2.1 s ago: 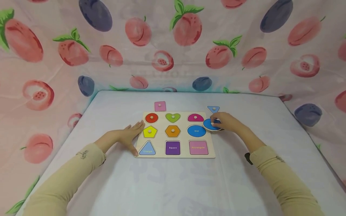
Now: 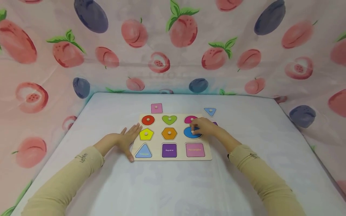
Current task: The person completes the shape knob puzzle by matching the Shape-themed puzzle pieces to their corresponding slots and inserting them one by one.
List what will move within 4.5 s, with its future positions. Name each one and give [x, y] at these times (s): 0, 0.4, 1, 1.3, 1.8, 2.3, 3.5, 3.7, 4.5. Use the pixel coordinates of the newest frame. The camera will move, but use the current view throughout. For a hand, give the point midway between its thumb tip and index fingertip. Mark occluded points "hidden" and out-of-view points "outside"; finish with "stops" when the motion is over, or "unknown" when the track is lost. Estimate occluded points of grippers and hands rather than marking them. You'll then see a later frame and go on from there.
light blue triangle puzzle piece: [210, 111] [210, 111] [210, 111] [210, 111] [210, 111] [210, 110] [209, 111] [208, 109] [203, 111]
right hand: [193, 132] [192, 132] [193, 129] [199, 123] [207, 114] [211, 109] [210, 111] [208, 109] [204, 111]

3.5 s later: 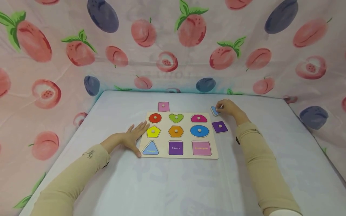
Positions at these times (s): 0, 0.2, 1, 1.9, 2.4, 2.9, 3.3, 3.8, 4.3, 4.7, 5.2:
light blue triangle puzzle piece: [216, 110] [215, 108] [210, 110] [202, 113] [196, 118] [191, 122] [185, 126] [181, 129] [173, 136] [166, 140] [157, 145]
right hand: [217, 110] [215, 108] [211, 110] [202, 113] [198, 119] [192, 122] [185, 126] [182, 129] [173, 136] [167, 140] [157, 145]

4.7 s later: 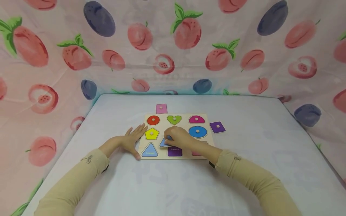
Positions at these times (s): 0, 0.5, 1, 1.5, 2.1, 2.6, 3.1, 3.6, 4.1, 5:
light blue triangle puzzle piece: [165, 142] [156, 148] [150, 150] stops
right hand: [166, 142] [156, 147] [150, 149] [149, 151] [149, 152] [148, 152] [149, 151] [153, 150] [167, 147] [194, 138]

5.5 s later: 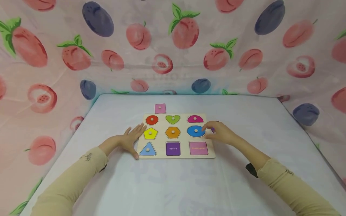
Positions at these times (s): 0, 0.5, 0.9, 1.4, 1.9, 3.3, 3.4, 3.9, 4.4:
purple square puzzle piece: [214, 128] [214, 128] [214, 128] [216, 127] [215, 127] [207, 127] [205, 127] [195, 131] [184, 136]
right hand: [205, 134] [211, 128] [215, 125] [215, 125] [217, 126] [208, 126] [205, 127] [195, 131] [184, 136]

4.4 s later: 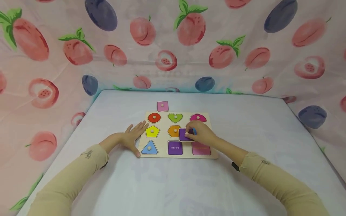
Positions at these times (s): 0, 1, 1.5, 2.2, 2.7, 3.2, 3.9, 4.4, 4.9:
purple square puzzle piece: [187, 135] [176, 144] stops
right hand: [187, 135] [175, 143] [175, 146] [175, 148] [175, 146] [174, 130] [170, 112] [167, 104] [162, 104]

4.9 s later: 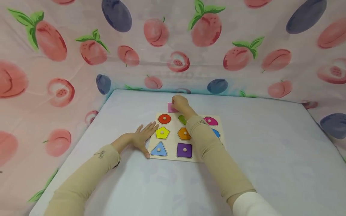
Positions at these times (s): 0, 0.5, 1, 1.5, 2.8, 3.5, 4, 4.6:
pink rectangle puzzle piece: [173, 107] [173, 107] [173, 105] [175, 108] [192, 119] [197, 127] [205, 135] [212, 145]
right hand: [173, 105] [175, 105] [177, 101] [177, 106] [193, 118] [198, 126] [206, 135] [212, 145]

